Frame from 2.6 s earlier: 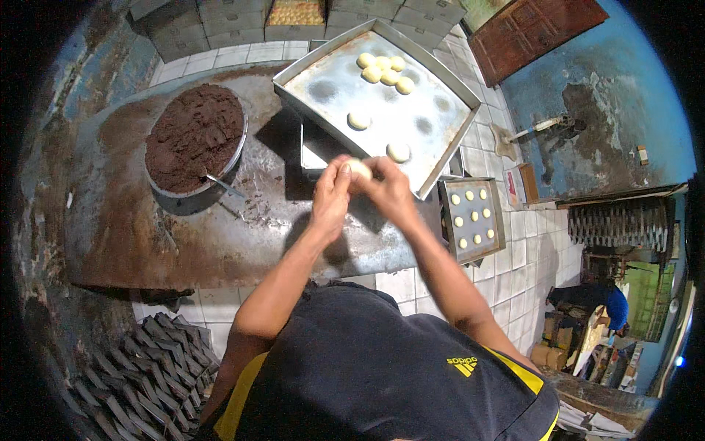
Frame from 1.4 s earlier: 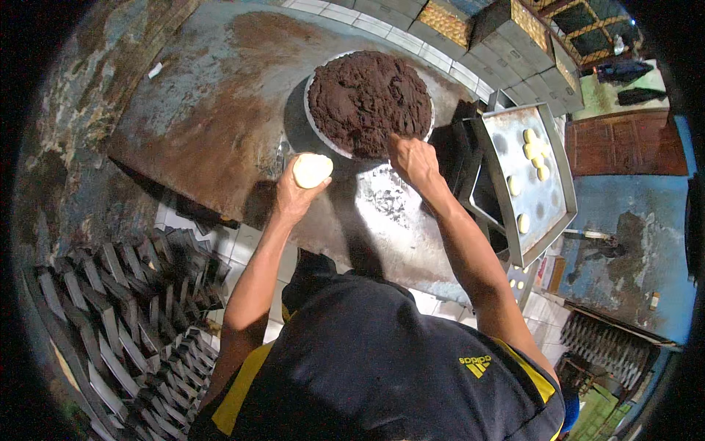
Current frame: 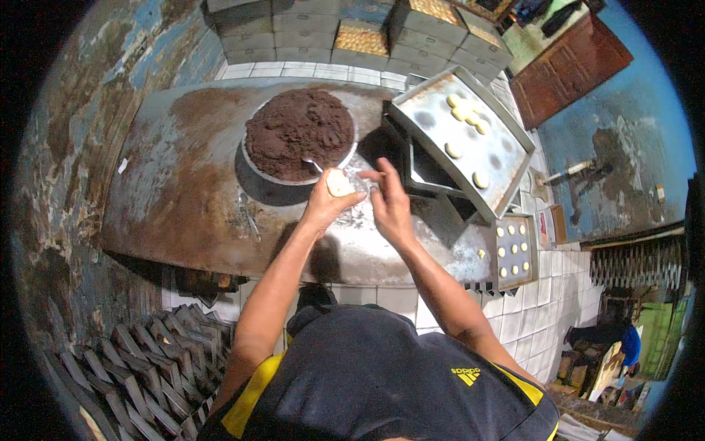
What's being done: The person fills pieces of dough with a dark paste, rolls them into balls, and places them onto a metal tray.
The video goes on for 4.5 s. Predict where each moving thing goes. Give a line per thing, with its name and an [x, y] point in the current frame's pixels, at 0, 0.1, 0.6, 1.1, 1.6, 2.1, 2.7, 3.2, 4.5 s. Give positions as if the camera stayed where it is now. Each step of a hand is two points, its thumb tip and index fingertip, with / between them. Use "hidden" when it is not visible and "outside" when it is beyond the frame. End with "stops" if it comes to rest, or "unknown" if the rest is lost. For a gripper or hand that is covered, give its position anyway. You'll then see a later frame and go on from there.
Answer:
pale dough ball: [339, 183] [372, 197] [475, 282] [498, 217] [492, 154] stops
pale dough ball: [483, 128] [483, 128] [483, 128] [483, 128] [483, 128] [485, 130] [466, 242] [338, 246] [291, 158]
left hand: [361, 194]/[347, 175] [387, 202]/[381, 187] [462, 258]/[465, 231] [485, 191]/[482, 184] [444, 159]/[447, 144] [443, 160]/[442, 153] [459, 217]/[452, 217] [349, 252]/[335, 231] [300, 163]/[282, 148]
right hand: [364, 195]/[367, 167] [388, 205]/[395, 180] [469, 261]/[471, 249] [485, 194]/[466, 196] [481, 156]/[489, 150] [484, 130]/[485, 132] [460, 239]/[455, 234] [356, 212]/[361, 198] [311, 183]/[304, 174]

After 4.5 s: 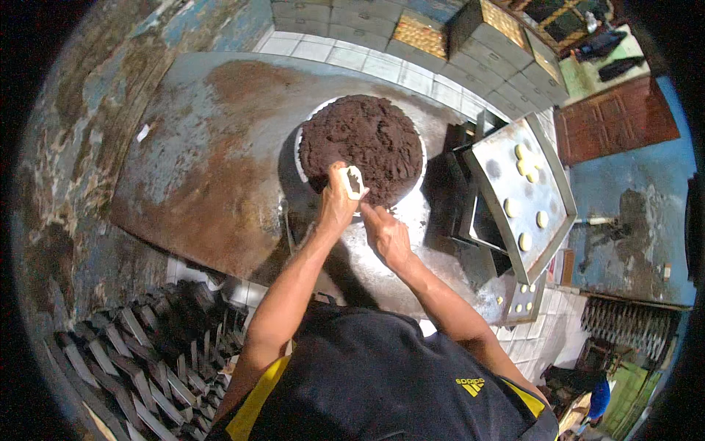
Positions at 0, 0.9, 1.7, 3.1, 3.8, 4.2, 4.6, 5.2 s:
metal spoon: [382, 215] [382, 215] [382, 215] [382, 215] [382, 215] [376, 188] [360, 209] [372, 211]
pale dough ball: [351, 182] [453, 282] [514, 294] [554, 205] stops
pale dough ball: [532, 175] [532, 175] [532, 175] [517, 255] [372, 282] [314, 232] [307, 213] [355, 166]
left hand: [359, 189]/[343, 167] [472, 283]/[468, 271] [535, 287]/[530, 279] [516, 244]/[516, 246] [384, 286]/[380, 268] [335, 242]/[320, 219] [324, 221]/[312, 198] [362, 184]/[361, 156]
right hand: [370, 220]/[366, 207] [464, 288]/[476, 276] [521, 294]/[513, 283] [521, 259]/[523, 252] [388, 269]/[394, 261] [393, 199]/[397, 201] [374, 213]/[381, 222] [394, 204]/[404, 192]

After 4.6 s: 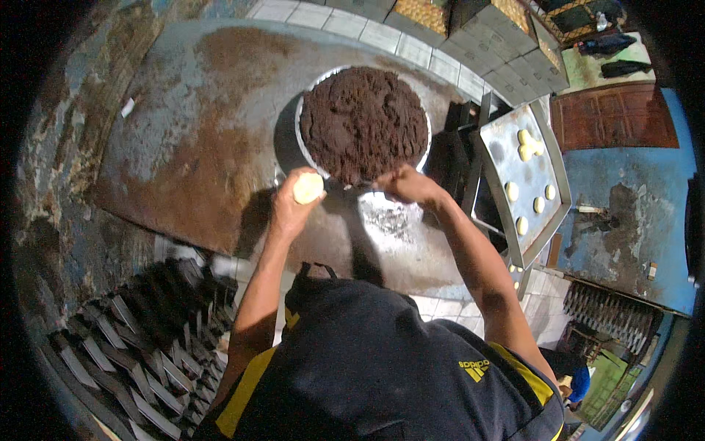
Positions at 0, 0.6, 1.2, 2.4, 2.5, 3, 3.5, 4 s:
metal spoon: [363, 184] [375, 187] [386, 189] stops
pale dough ball: [307, 187] [358, 139] [452, 241] [515, 213] [539, 183] [530, 173] stops
pale dough ball: [524, 153] [524, 153] [524, 153] [524, 153] [524, 153] [524, 153] [480, 212] [405, 243]
left hand: [325, 196]/[313, 172] [365, 158]/[365, 129] [479, 251]/[475, 240] [533, 202]/[527, 193] [533, 194]/[526, 171] [499, 180]/[502, 162] [482, 202]/[485, 205] [391, 247]/[387, 241]
right hand: [378, 188]/[384, 197] [398, 179]/[409, 168] [467, 255]/[485, 242] [533, 201]/[519, 198] [536, 178]/[534, 178] [525, 157]/[525, 154] [491, 223]/[498, 212] [405, 259]/[407, 246]

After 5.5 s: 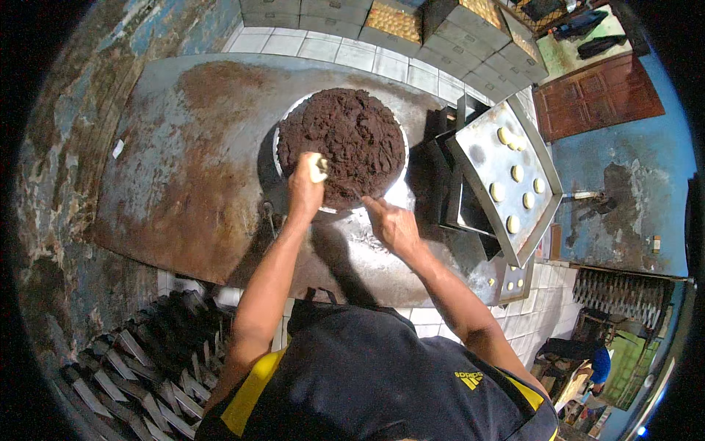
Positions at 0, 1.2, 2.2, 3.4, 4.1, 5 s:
metal spoon: [367, 208] [367, 208] [367, 208] [367, 208] [366, 208] [341, 178]
pale dough ball: [317, 168] [476, 314] [499, 198] [479, 155] stops
pale dough ball: [503, 136] [503, 136] [503, 136] [468, 246] [345, 252] [324, 173]
left hand: [329, 176]/[323, 156] [486, 314]/[494, 294] [505, 193]/[495, 176] [470, 236]/[473, 246] [357, 257]/[344, 235] [340, 181]/[321, 159]
right hand: [373, 213]/[368, 196] [486, 315]/[511, 293] [501, 184]/[492, 183] [474, 258]/[475, 246] [378, 223]/[383, 209] [354, 199]/[350, 185]

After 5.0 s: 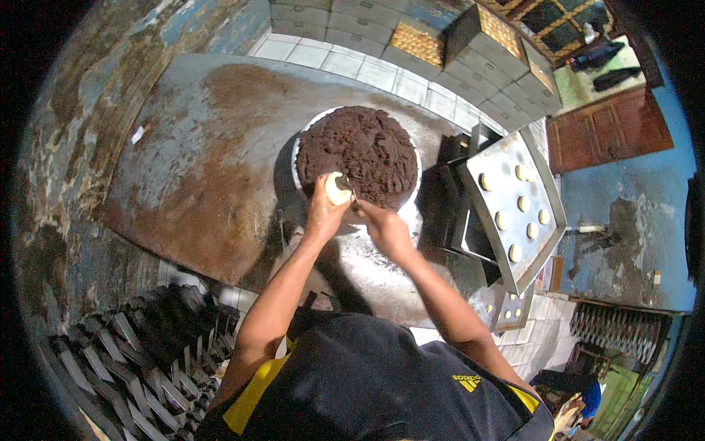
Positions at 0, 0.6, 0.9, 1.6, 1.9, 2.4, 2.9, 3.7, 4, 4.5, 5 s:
metal spoon: [354, 195] [376, 216] [376, 216] [376, 216] [376, 216] [376, 216] [376, 216] [376, 216] [376, 216] [373, 207] [343, 221]
pale dough ball: [337, 189] [373, 221] [438, 266] [489, 332] [481, 309] [499, 206] [494, 168] [506, 166] stops
pale dough ball: [520, 172] [520, 172] [520, 172] [520, 172] [520, 172] [520, 172] [520, 172] [460, 277] [424, 279] [328, 253] [296, 232]
left hand: [352, 198]/[335, 174] [389, 239]/[384, 210] [460, 294]/[461, 276] [517, 348]/[512, 325] [505, 322]/[503, 310] [519, 214]/[506, 196] [472, 208]/[472, 199] [465, 268]/[466, 277] [396, 280]/[393, 269] [351, 266]/[331, 233] [312, 237]/[295, 217]
right hand: [364, 217]/[361, 203] [393, 237]/[392, 210] [453, 291]/[474, 274] [526, 346]/[542, 324] [523, 325]/[534, 306] [515, 199]/[505, 203] [499, 152]/[494, 142] [467, 289]/[464, 279] [438, 286]/[440, 269] [376, 215]/[388, 208] [352, 215]/[353, 216]

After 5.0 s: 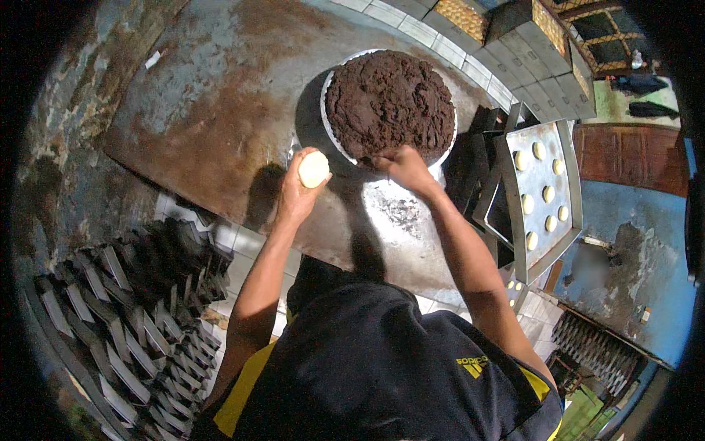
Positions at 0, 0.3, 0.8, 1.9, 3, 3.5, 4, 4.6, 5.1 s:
metal spoon: [369, 164] [387, 141] hidden [415, 177] [415, 177] [415, 177] [415, 177] [415, 177] [403, 154]
pale dough ball: [314, 169] [378, 130] [399, 173] [501, 312] [569, 188] [562, 182] stops
pale dough ball: [557, 166] [557, 166] [557, 166] [557, 166] [557, 166] [557, 166] [500, 232] [441, 253] [342, 201]
left hand: [331, 176]/[316, 152] [389, 138]/[373, 111] [405, 194]/[411, 160] [509, 326]/[519, 309] [539, 217]/[544, 196] [520, 197]/[522, 186] [507, 230]/[509, 231] [419, 259]/[415, 249] [364, 224]/[356, 190]
right hand: [378, 160]/[378, 162] [395, 171]/[393, 146] [421, 170]/[440, 146] [531, 339]/[554, 321] [564, 185]/[573, 182] [566, 164]/[561, 161] [517, 256]/[525, 243] [454, 272]/[458, 256] [414, 162]/[412, 154]

